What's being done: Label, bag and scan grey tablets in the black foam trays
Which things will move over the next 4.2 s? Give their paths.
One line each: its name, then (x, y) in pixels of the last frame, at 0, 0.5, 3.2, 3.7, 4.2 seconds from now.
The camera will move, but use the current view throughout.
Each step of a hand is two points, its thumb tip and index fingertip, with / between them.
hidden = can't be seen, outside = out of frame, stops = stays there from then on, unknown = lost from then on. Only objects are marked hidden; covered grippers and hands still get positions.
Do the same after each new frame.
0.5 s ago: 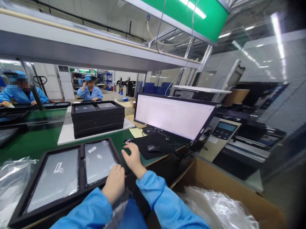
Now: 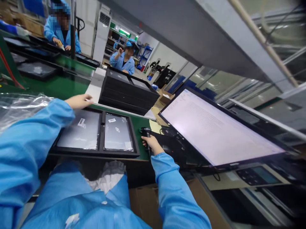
black foam tray: (98, 132) (97, 134) (125, 127) (125, 127) (92, 126)
handheld barcode scanner: (146, 136) (119, 117) (146, 134) (146, 134) (139, 123)
left hand: (94, 108)/(93, 106) (79, 106)/(80, 106) unknown
right hand: (141, 138)/(144, 138) (116, 123)/(118, 123) (165, 140)/(173, 144) (156, 133)/(157, 134) (132, 126)/(135, 126)

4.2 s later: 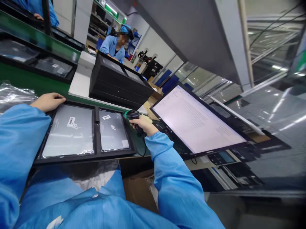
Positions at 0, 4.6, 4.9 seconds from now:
black foam tray: (88, 130) (98, 134) (98, 134)
handheld barcode scanner: (134, 120) (143, 133) (143, 133)
right hand: (129, 123)/(132, 123) (157, 137)/(163, 138) (155, 139)/(164, 140)

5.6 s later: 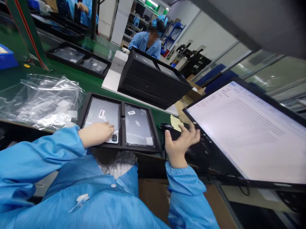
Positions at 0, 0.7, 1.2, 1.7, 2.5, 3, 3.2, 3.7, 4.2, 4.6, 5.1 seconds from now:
grey tablet: (103, 120) (103, 120) (103, 120) (103, 120) (103, 120) (103, 118) (105, 118) (110, 110) (105, 118) (106, 116) (106, 116)
clear plastic bag: (102, 118) (90, 113) (80, 95) (73, 92) (76, 96) stops
white barcode label: (102, 114) (103, 115) (103, 113) (103, 113) (105, 113) (128, 104) (127, 105) (109, 118) hidden hidden hidden
left hand: (111, 135)/(108, 133) (86, 120)/(90, 120) (61, 112)/(62, 114) (66, 116)/(66, 111) (78, 113)/(75, 105) (124, 126)/(117, 126) (126, 127)/(118, 126) (117, 108)/(116, 110) (121, 124)/(117, 125) (121, 128)/(114, 128) (144, 128)/(142, 125)
right hand: (166, 132)/(177, 127) (103, 111)/(108, 108) (104, 114)/(105, 109) (105, 115)/(105, 109) (109, 114)/(106, 107) (128, 106)/(129, 100) (129, 106)/(130, 101) (109, 118)/(112, 113) (139, 97)/(138, 97) (144, 104)/(146, 107) (157, 105)/(159, 109)

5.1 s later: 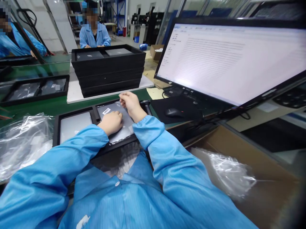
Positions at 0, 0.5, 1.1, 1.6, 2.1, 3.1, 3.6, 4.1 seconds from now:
clear plastic bag: (117, 124) (117, 124) (116, 123) (108, 125) (99, 124) hidden (32, 135) (23, 142)
white barcode label: (107, 111) (107, 111) (107, 111) (106, 112) (106, 113) (109, 119) stops
left hand: (120, 121)/(119, 119) (108, 123)/(104, 110) (108, 124)/(102, 107) (105, 108)/(103, 114) (94, 111)/(95, 114) unknown
right hand: (118, 95)/(121, 97) (119, 113)/(118, 106) (124, 115)/(126, 114) (104, 121)/(106, 122) (105, 111)/(109, 111) (107, 122)/(110, 119) stops

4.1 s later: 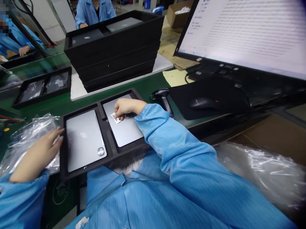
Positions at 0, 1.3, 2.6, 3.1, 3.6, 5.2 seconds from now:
black foam tray: (106, 130) (106, 130) (105, 131) outside (105, 26) (107, 29)
black foam tray: (44, 87) (44, 87) (44, 87) (44, 87) (44, 87) (41, 101)
grey tablet: (85, 139) (85, 139) (73, 146) (40, 10) (80, 31) (79, 35)
grey tablet: (124, 123) (114, 108) (127, 115) outside (123, 12) (120, 21)
right hand: (114, 118)/(117, 117) (127, 103)/(130, 101) (173, 137)/(165, 139) (165, 8)/(167, 6) (148, 22)/(151, 17) (142, 145)/(124, 133)

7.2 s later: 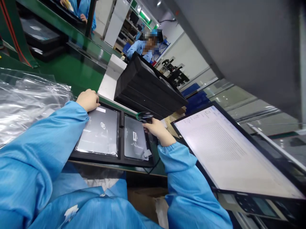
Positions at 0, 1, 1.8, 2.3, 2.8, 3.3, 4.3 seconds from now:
handheld barcode scanner: (146, 119) (159, 146) stops
clear plastic bag: (99, 132) (99, 132) (105, 135) (105, 133) (107, 133) (101, 132) (103, 132)
white barcode label: (101, 109) hidden (102, 109) (105, 106) (108, 103) (114, 102) (113, 103)
left hand: (99, 104)/(97, 104) (108, 112)/(106, 113) (99, 110)/(99, 106) (101, 107)/(100, 107) (108, 104)/(105, 104) (117, 105)/(110, 105) (116, 108)/(108, 113)
right hand: (144, 126)/(145, 125) (107, 116)/(104, 108) (112, 135)/(110, 135) (109, 148)/(107, 147) (115, 139)/(111, 136) (106, 125)/(104, 119) (110, 114)/(110, 112)

